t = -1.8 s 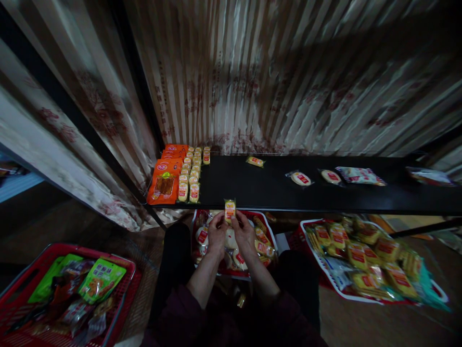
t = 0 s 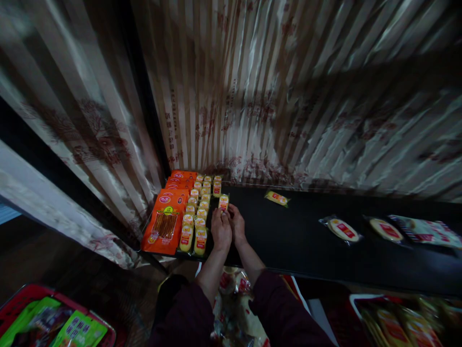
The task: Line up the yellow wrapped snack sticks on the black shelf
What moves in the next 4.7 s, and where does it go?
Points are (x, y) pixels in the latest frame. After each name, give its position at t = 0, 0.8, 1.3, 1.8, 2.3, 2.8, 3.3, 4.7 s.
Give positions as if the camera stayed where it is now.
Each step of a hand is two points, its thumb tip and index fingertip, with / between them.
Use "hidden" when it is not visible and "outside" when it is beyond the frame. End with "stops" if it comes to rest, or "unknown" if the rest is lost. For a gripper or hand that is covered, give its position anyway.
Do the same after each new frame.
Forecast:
yellow wrapped snack with red label: (223, 203) (218, 197) (218, 196) (217, 196) stops
left hand: (224, 214)/(224, 208) (224, 205)/(221, 199) (221, 205)/(220, 200) (221, 206)/(219, 199) (222, 207)/(220, 200) (227, 215)/(226, 208) (249, 275)/(248, 258) (239, 311)/(240, 292)
right hand: (226, 211)/(226, 205) (221, 205)/(220, 198) (221, 205)/(222, 196) (221, 205)/(220, 196) (222, 205)/(220, 197) (227, 215)/(224, 206) (247, 268)/(239, 251) (245, 300)/(249, 285)

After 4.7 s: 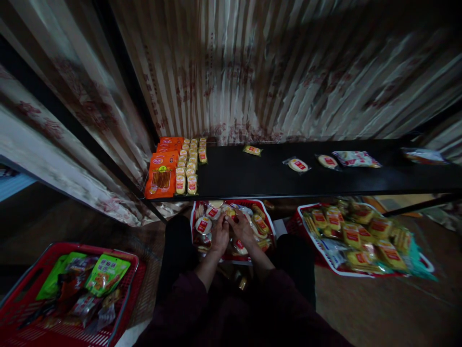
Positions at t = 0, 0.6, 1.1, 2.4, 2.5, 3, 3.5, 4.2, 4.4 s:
yellow wrapped snack with red label: (228, 211) (228, 213) (234, 219) (223, 212) (223, 212) (225, 208) (226, 205) stops
left hand: (225, 222)/(225, 213) (228, 226)/(225, 212) (233, 229)/(233, 215) (224, 222)/(219, 211) (224, 223)/(219, 210) (224, 220)/(221, 207) (224, 215)/(223, 203) (221, 214)/(221, 199) (221, 215)/(221, 198)
right hand: (229, 216)/(232, 210) (241, 214)/(242, 208) (252, 224)/(254, 215) (231, 221)/(226, 212) (232, 220)/(227, 211) (232, 216)/(229, 207) (232, 214)/(231, 203) (231, 211)/(230, 199) (230, 211)/(230, 199)

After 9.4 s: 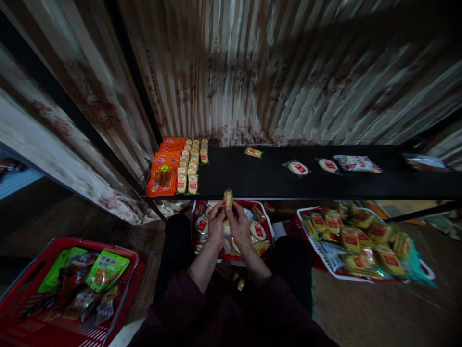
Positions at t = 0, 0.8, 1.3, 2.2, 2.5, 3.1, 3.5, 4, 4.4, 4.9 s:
yellow wrapped snack with red label: (228, 200) (226, 200) (221, 194) (216, 177) (214, 172) (210, 164) (208, 163) stops
left hand: (226, 212)/(223, 202) (222, 213)/(221, 203) (217, 207)/(217, 198) (212, 190)/(214, 181) (211, 183)/(212, 176) (210, 171)/(210, 167) (208, 168)/(208, 165) stops
right hand: (229, 208)/(230, 203) (231, 206)/(229, 200) (226, 200)/(224, 195) (219, 182)/(218, 178) (218, 177)/(216, 173) (213, 168)/(213, 166) (212, 167)/(211, 163) stops

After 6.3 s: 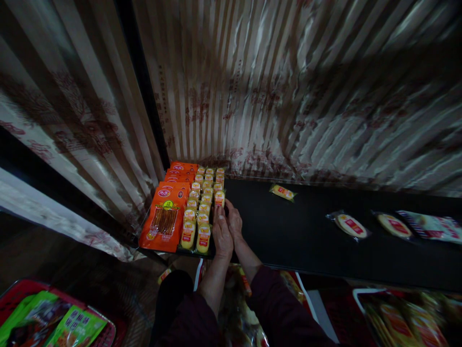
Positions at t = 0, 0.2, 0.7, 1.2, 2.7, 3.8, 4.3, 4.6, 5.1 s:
yellow wrapped snack with red label: hidden hidden hidden hidden hidden (274, 332) (272, 319) (264, 310) (260, 308)
left hand: (221, 216)/(221, 206) (221, 216)/(222, 206) (226, 219)/(226, 208) (252, 265)/(254, 249) outside (258, 331)/(264, 329) (261, 339)/(264, 334) (257, 343)/(262, 331) (257, 332)/(258, 324)
right hand: (222, 210)/(223, 200) (222, 210)/(223, 200) (229, 212)/(229, 204) (250, 252)/(242, 240) outside (288, 340)/(283, 314) (281, 328)/(279, 303) (273, 323)/(270, 299) (270, 327)/(267, 298)

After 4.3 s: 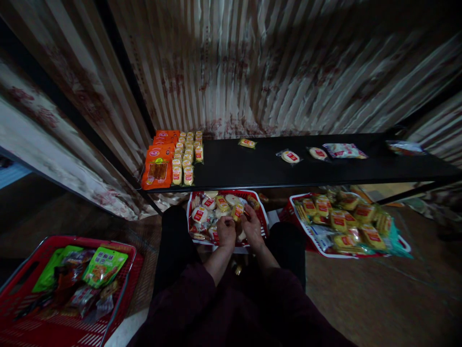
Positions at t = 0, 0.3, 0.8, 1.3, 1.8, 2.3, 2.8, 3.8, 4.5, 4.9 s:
yellow wrapped snack with red label: (238, 212) (232, 208) (229, 204) (225, 203) (225, 203) (225, 203) (227, 203) (223, 203) stops
left hand: (231, 222)/(233, 220) (229, 223)/(231, 217) (227, 216)/(228, 212) (222, 214)/(222, 209) (221, 214)/(221, 208) (221, 214)/(222, 209) (223, 214)/(224, 208) (228, 211)/(224, 206) (221, 210)/(222, 208) (223, 210)/(222, 207)
right hand: (242, 213)/(243, 205) (237, 211)/(237, 203) (234, 210)/(234, 201) (231, 209)/(230, 199) (230, 208)/(230, 199) (231, 208)/(230, 199) (232, 208)/(231, 199) (232, 207)/(230, 200) stops

